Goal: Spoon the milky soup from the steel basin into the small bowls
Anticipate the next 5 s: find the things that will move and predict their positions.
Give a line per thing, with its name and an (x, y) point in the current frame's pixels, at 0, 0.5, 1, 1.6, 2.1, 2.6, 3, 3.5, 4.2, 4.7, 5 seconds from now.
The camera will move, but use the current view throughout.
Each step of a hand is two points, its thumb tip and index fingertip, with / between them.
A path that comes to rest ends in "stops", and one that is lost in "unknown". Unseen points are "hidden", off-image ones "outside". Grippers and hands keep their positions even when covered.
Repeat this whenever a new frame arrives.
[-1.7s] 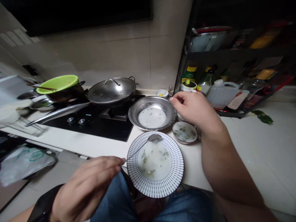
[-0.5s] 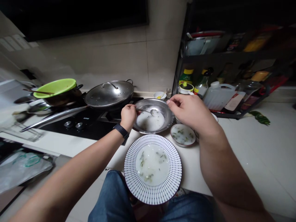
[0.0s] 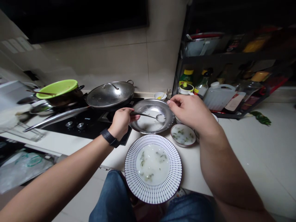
long-handled steel spoon: (146, 115) (134, 122) (126, 144) (130, 131) (140, 116) (146, 120) (139, 118) (129, 137) (130, 130) (137, 109) (145, 113)
left hand: (132, 110)/(133, 109) (109, 110)/(112, 112) (108, 132)/(112, 134) (110, 145)/(121, 135) (135, 111)/(136, 112) (133, 114)/(135, 113) (121, 110)/(124, 110) (108, 128)/(110, 130) (109, 142)/(115, 133) (133, 106)/(134, 106) (137, 107)/(138, 108)

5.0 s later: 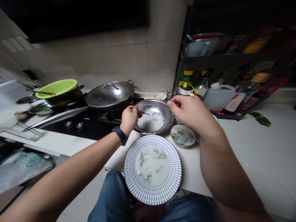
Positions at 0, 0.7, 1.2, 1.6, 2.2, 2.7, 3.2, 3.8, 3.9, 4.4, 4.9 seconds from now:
long-handled steel spoon: (145, 113) (141, 118) (126, 132) (132, 152) (126, 119) (129, 117) (136, 123) (129, 120) (126, 126) (124, 151) (139, 150)
left hand: (137, 108)/(138, 108) (124, 111)/(127, 110) (105, 122)/(105, 123) (101, 175)/(114, 165) (110, 122)/(114, 119) (122, 113)/(123, 114) (123, 117)/(123, 116) (109, 108)/(111, 109) (108, 113)/(110, 114) (103, 164)/(116, 154) (128, 185)/(144, 179)
right hand: (170, 102)/(169, 108) (170, 103)/(169, 108) (169, 103)/(168, 108) (168, 104)/(167, 108) (168, 104)/(168, 108) (169, 104)/(168, 108) (168, 105)/(167, 107) (168, 105)/(167, 107) (168, 105)/(167, 108) (161, 114)/(159, 114) (136, 160)/(133, 160)

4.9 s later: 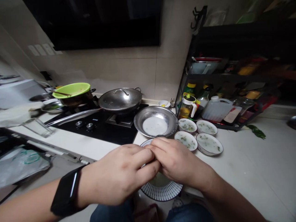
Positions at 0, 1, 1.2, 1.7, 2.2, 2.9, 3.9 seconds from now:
long-handled steel spoon: (153, 148) (175, 149) (175, 149) (176, 126) (172, 121) (178, 125) (174, 152)
left hand: (150, 171)/(160, 169) (140, 125)/(138, 127) (139, 125)/(137, 127) stops
right hand: (151, 156)/(147, 156) (193, 164)/(187, 160) (196, 168)/(188, 162) (183, 130)/(180, 128) (175, 120)/(175, 121) (187, 118)/(192, 119) (193, 173)/(184, 165)

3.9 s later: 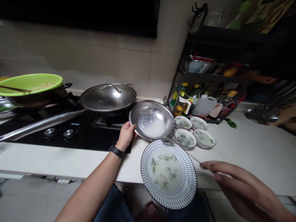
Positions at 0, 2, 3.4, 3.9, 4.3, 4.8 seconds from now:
long-handled steel spoon: (190, 155) hidden (193, 139) (189, 164) (189, 130) (163, 123)

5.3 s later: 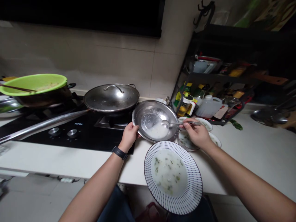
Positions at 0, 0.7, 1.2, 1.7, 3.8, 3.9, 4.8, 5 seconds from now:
long-handled steel spoon: (178, 125) (179, 125) (196, 139) (193, 167) (190, 167) (191, 158) (178, 127) (182, 128)
right hand: (184, 122)/(183, 123) (189, 118)/(193, 120) (212, 131)/(212, 132) (218, 186)/(213, 177) (219, 199)/(214, 185) (217, 181)/(211, 176) (186, 120)/(191, 122) (192, 121)/(196, 122)

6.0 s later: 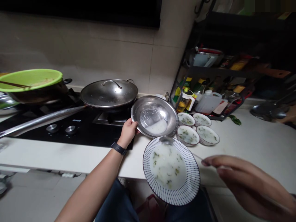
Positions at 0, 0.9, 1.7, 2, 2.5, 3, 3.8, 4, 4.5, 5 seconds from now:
long-handled steel spoon: (186, 134) (177, 124) (197, 143) (191, 155) (183, 121) (177, 124) (198, 144) (192, 156) (183, 123) (176, 126)

